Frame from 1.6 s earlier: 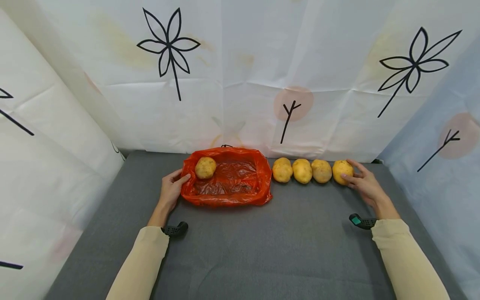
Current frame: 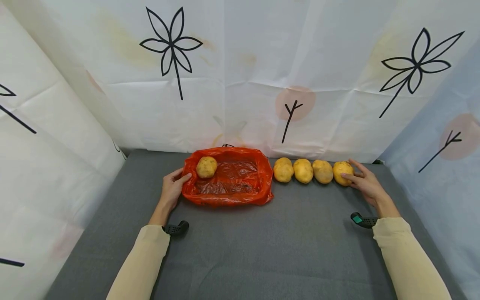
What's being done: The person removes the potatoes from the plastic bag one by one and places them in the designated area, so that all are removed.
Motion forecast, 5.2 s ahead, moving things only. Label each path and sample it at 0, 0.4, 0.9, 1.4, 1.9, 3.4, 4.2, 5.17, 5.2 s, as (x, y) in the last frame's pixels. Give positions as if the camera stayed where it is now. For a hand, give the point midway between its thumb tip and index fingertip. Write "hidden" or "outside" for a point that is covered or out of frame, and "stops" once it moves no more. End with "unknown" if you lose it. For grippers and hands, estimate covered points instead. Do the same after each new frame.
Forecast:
right hand: (346, 165) (351, 166) (353, 159) (333, 158) (299, 161) (222, 161) (207, 163) (202, 161) (202, 161)

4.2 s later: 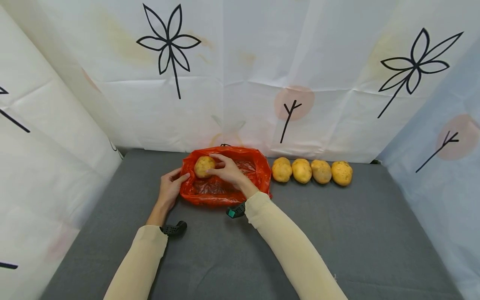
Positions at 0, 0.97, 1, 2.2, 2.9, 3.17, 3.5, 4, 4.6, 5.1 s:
large lumpy potato: (205, 167) (205, 167) (205, 167) (214, 164) (234, 167) (247, 169) (268, 168) (294, 165) (333, 167) (359, 169)
right hand: (205, 162) (200, 161) (200, 161) (211, 162) (234, 167) (247, 168) (270, 167) (297, 163) (335, 165) (362, 165)

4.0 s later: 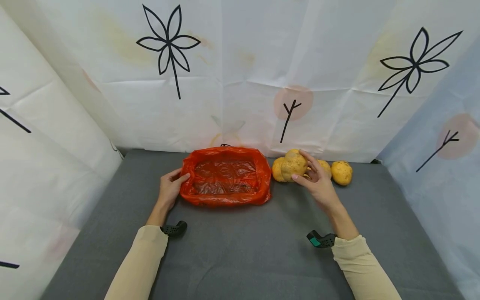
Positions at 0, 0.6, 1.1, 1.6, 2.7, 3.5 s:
large lumpy potato: (294, 165) (332, 167) (359, 168) (372, 170) (362, 174) (362, 174)
right hand: (296, 163) (335, 164) (361, 164) (376, 163) (366, 167) (366, 168)

